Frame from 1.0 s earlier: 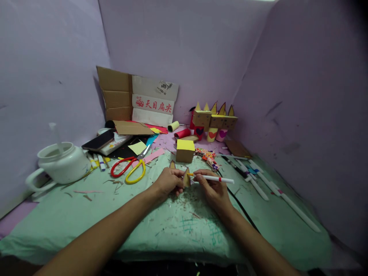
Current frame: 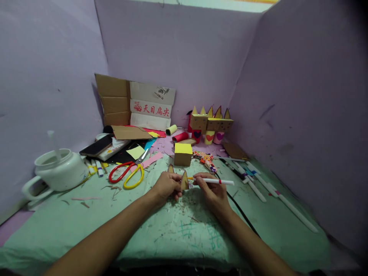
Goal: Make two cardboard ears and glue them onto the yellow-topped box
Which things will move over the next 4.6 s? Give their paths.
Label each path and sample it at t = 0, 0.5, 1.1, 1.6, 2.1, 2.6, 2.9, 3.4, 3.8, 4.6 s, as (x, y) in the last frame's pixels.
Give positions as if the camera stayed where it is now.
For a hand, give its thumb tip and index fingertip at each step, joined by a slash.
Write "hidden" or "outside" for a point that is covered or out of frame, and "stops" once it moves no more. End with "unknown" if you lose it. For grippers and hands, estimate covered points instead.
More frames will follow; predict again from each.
left hand: (181, 191)/(190, 184) (182, 192)/(191, 184) (182, 191)/(191, 184) (182, 191)/(191, 185) (182, 192)/(190, 187) (183, 192)/(191, 185) (182, 180)/(185, 185) stops

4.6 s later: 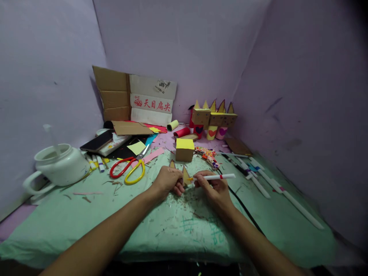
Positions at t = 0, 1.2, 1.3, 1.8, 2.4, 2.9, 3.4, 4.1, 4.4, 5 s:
right hand: (196, 177)/(193, 181) (196, 179)/(195, 181) (197, 181)/(197, 183) (198, 181)/(197, 185) (200, 178)/(198, 180) (199, 176)/(196, 177) (198, 175)/(195, 175) (200, 174)/(198, 178) (203, 172)/(203, 173) (199, 175)/(198, 177)

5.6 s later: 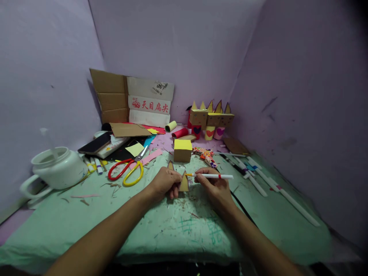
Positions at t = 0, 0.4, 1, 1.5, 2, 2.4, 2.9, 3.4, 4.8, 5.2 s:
white marker with yellow tip: (210, 176) (216, 174) (214, 173) (215, 173) (214, 172) (213, 167) (212, 171) (214, 171) (205, 172) (205, 172)
triangular cardboard ear: (184, 183) (184, 200) (183, 183) (183, 182) stops
left hand: (182, 180)/(182, 187) (182, 196)/(181, 200) (183, 180)/(181, 187) (184, 178)/(182, 185) (185, 179)/(184, 186) (182, 177)/(180, 184) stops
right hand: (197, 175)/(196, 176) (203, 171)/(202, 178) (203, 170)/(201, 176) (203, 170)/(201, 175) (204, 168)/(202, 175) (206, 161)/(203, 167) (202, 167)/(200, 172) (204, 167)/(201, 172) (195, 171)/(193, 172) (195, 171)/(193, 172)

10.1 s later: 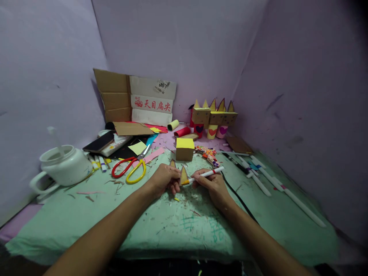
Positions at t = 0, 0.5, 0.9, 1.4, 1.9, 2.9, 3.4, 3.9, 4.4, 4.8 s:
right hand: (194, 175)/(193, 178) (194, 174)/(193, 179) (195, 174)/(194, 178) (195, 173)/(194, 176) (197, 174)/(196, 178) (197, 170)/(195, 169) (197, 170)/(195, 170) (198, 170)/(196, 171) (197, 172)/(196, 175) (198, 170)/(196, 170)

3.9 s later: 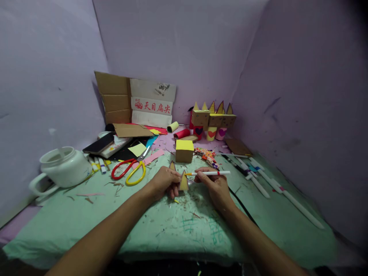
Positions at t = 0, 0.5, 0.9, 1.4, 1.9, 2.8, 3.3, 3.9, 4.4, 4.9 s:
white marker with yellow tip: (208, 173) (208, 175) (208, 172) (207, 174) (214, 171) (222, 168) (212, 172) (205, 176) (202, 180) (201, 180)
triangular cardboard ear: (172, 166) (172, 166) (172, 166) (172, 166) (172, 166) (174, 166) (179, 176) stops
left hand: (183, 181)/(183, 183) (182, 181)/(183, 182) (183, 180)/(182, 182) (182, 180)/(183, 182) (182, 184)/(181, 190) (172, 170)/(172, 170) (176, 176)/(176, 176) (176, 179)/(177, 179) stops
right hand: (197, 172)/(196, 173) (197, 174)/(196, 177) (197, 171)/(195, 172) (196, 173)/(195, 174) (203, 168)/(200, 171) (211, 163)/(209, 162) (202, 170)/(199, 171) (193, 175)/(191, 172) (190, 180)/(189, 181) (190, 180)/(188, 180)

